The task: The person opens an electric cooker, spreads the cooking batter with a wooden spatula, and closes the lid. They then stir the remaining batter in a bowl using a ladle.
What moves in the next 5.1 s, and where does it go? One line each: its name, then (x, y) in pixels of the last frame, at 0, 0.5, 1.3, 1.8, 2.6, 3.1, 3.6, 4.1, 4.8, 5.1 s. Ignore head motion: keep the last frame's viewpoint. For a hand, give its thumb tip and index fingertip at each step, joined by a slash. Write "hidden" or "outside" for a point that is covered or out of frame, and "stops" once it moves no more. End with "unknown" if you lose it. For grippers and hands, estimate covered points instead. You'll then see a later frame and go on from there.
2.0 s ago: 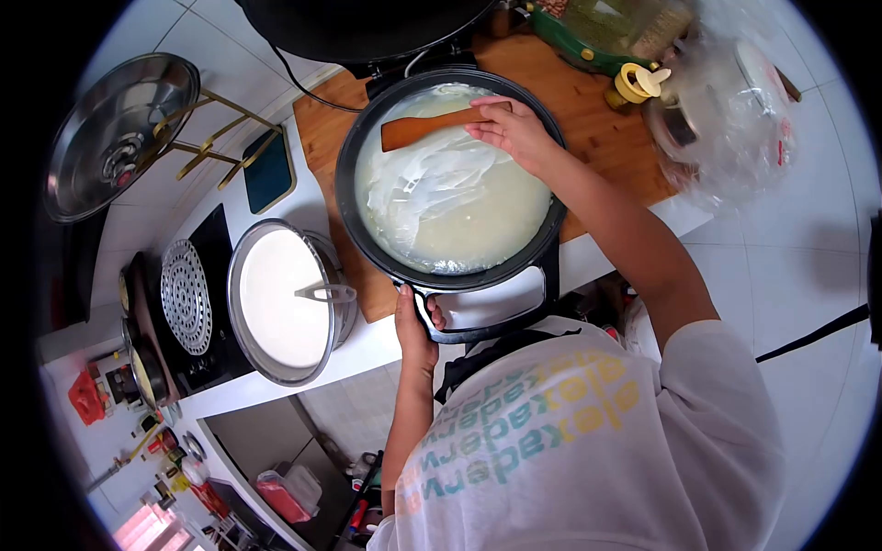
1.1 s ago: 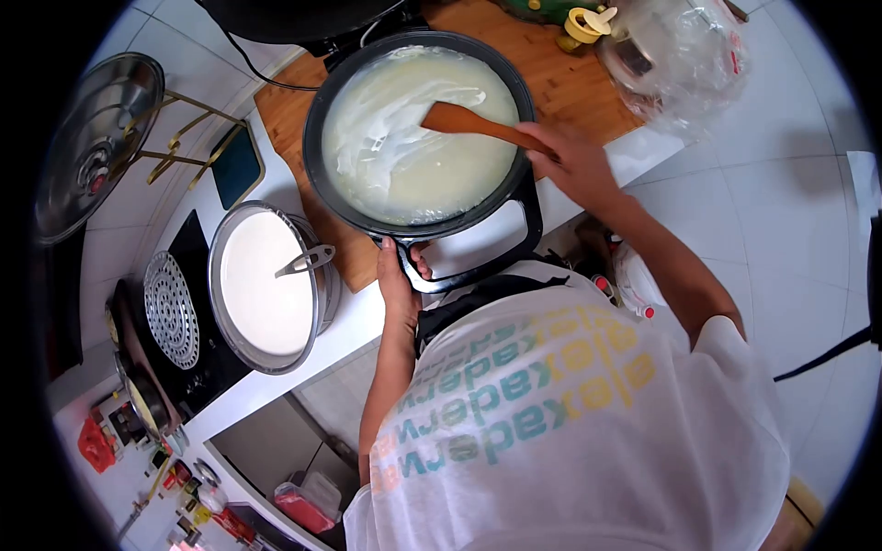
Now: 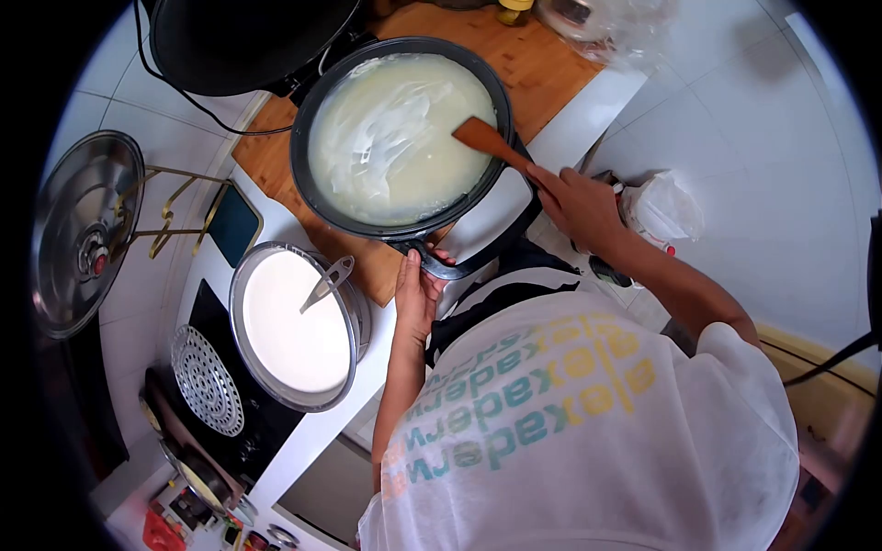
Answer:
wooden spatula: (513, 157) (410, 149) (481, 183) (454, 129) (391, 46) (418, 39) (414, 62) (408, 81) (388, 93) (384, 98)
left hand: (410, 252)/(431, 247) (420, 265)/(431, 268) (424, 266)/(434, 263) stops
right hand: (545, 194)/(534, 170) (447, 172)/(429, 153) (533, 205)/(508, 185) (514, 143)/(488, 126) (437, 31)/(409, 29) (475, 30)/(447, 23) (466, 67)/(448, 56) (433, 102)/(429, 82) (399, 110)/(403, 89) (392, 115)/(397, 93)

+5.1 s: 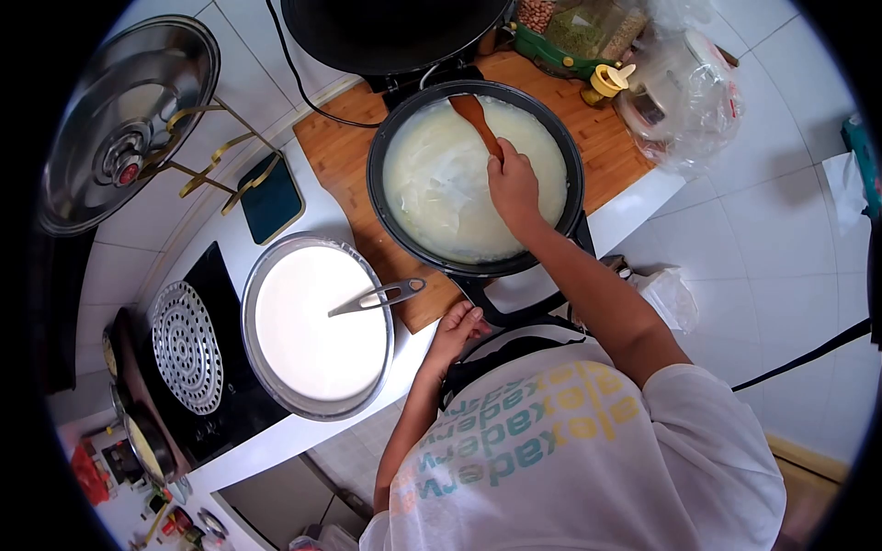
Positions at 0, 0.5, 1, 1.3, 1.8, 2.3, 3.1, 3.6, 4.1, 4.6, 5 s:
wooden spatula: (489, 139) (482, 137) (477, 147) (469, 191) (555, 191) (563, 173) (553, 175) (504, 170) (597, 160) (643, 139) (633, 125)
black electric cooker lid: (394, 23) (394, 23) (394, 23) (394, 23) (394, 23) (394, 23) (363, 2) (375, 27) (440, 33) (481, 164) (476, 163)
left hand: (477, 308)/(480, 313) (477, 309)/(479, 313) (477, 309)/(480, 313) (477, 308)/(481, 312) (498, 346)/(491, 351) outside unknown
right hand: (493, 159)/(501, 140) (481, 158)/(492, 139) (478, 169)/(487, 149) (496, 225)/(493, 198) (591, 217)/(584, 193) (615, 193)/(605, 171) (605, 174)/(589, 162) (565, 170)/(547, 153) (650, 167)/(636, 150) (680, 163)/(678, 174) (680, 150)/(672, 158)

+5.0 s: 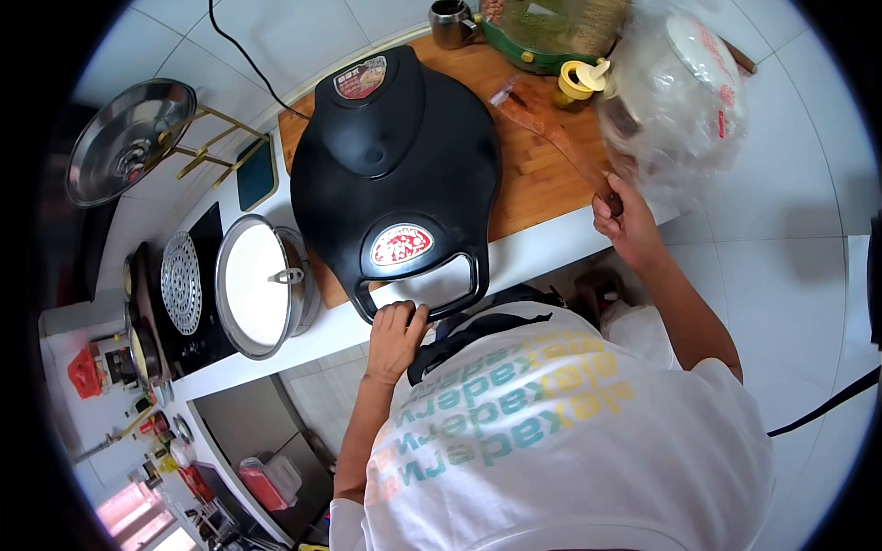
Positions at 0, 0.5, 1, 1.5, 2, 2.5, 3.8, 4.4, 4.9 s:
wooden spatula: (558, 136) (440, 138) (334, 193) (524, 114) (542, 134) (541, 151) (491, 174) hidden hidden
left hand: (427, 326)/(425, 307) (440, 294)/(434, 277) (374, 356)/(367, 365) (263, 338)/(287, 328) (274, 323)/(289, 318) (323, 325)/(319, 319) (338, 321)/(318, 314) (255, 354)/(242, 340) (250, 347)/(236, 339)
right hand: (612, 174)/(598, 184) (495, 145)/(497, 166) (365, 182)/(378, 199) (559, 151)/(553, 157) (567, 168)/(562, 172) (554, 170)/(548, 178) (563, 206)/(563, 183) unknown

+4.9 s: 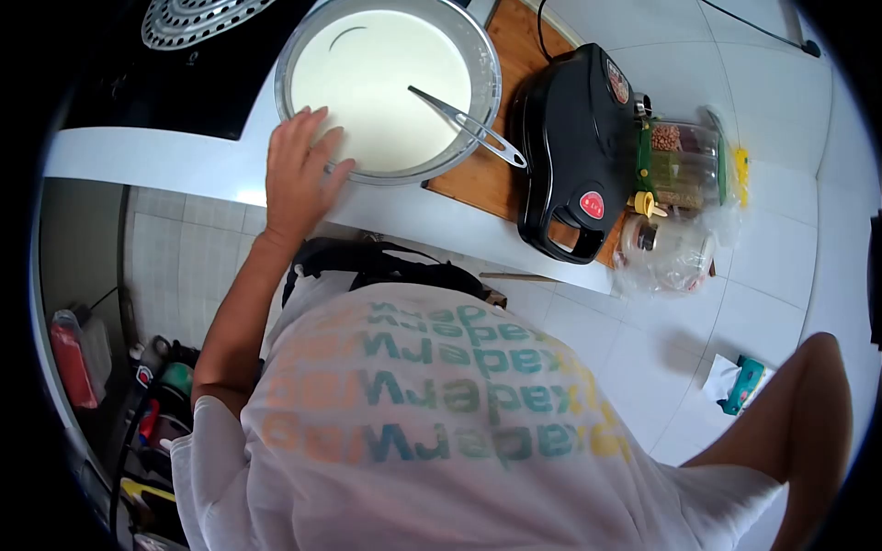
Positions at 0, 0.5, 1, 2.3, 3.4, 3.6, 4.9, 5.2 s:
metal ladle: (446, 112) (446, 112) (438, 125) (437, 133) (436, 77) (416, 113) (415, 102) (455, 155)
left hand: (343, 160)/(336, 131) (312, 183)/(315, 158) (304, 135)/(303, 140) (311, 149)/(306, 158) stops

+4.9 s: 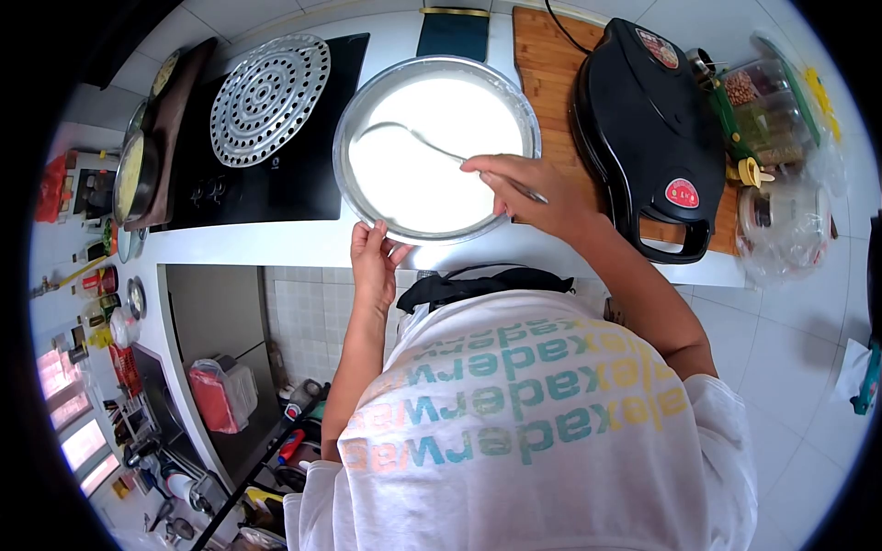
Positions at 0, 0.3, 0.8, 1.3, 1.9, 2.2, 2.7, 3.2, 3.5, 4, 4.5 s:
metal ladle: (446, 154) (494, 188) (523, 135) (459, 151) (541, 163) (513, 124) (450, 166) (539, 178) (509, 124) (450, 165) (537, 161)
right hand: (492, 177)/(467, 170) (552, 209)/(531, 202) (565, 175)/(546, 155) (505, 176)/(484, 169) (600, 193)/(575, 180) (555, 160)/(537, 144) (498, 195)/(477, 185) (596, 222)/(576, 204) (553, 159)/(536, 146) (502, 185)/(481, 184) (595, 189)/(575, 179)

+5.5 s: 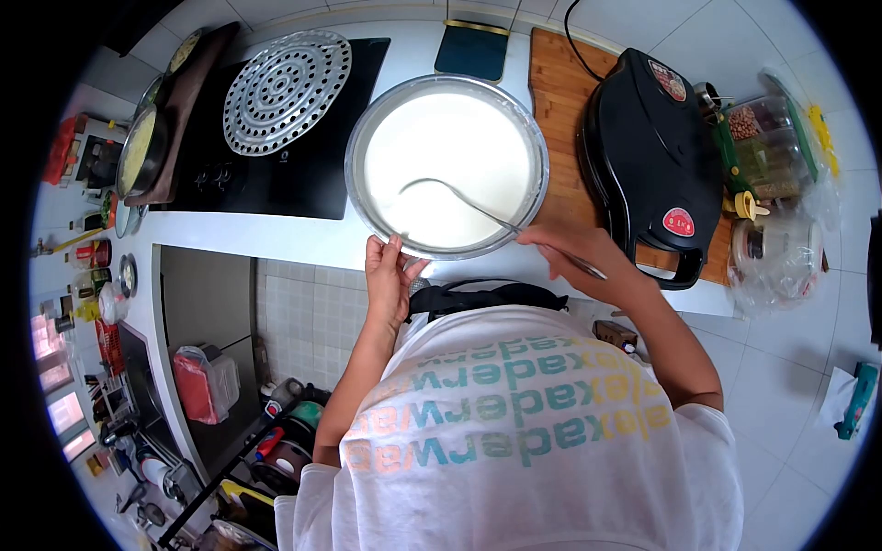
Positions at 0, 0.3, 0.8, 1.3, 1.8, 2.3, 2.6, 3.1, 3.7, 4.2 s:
metal ladle: (489, 216) (546, 193) (483, 136) (501, 216) (518, 148) (480, 193) (519, 214) (500, 137) (464, 199) (539, 158)
right hand: (545, 252)/(527, 237) (600, 229)/(583, 215) (525, 166)/(507, 155) (559, 247)/(543, 236) (559, 184)/(545, 170) (532, 227)/(514, 214) (582, 249)/(564, 238) (555, 175)/(539, 164) (532, 220)/(515, 215) (588, 193)/(572, 180)

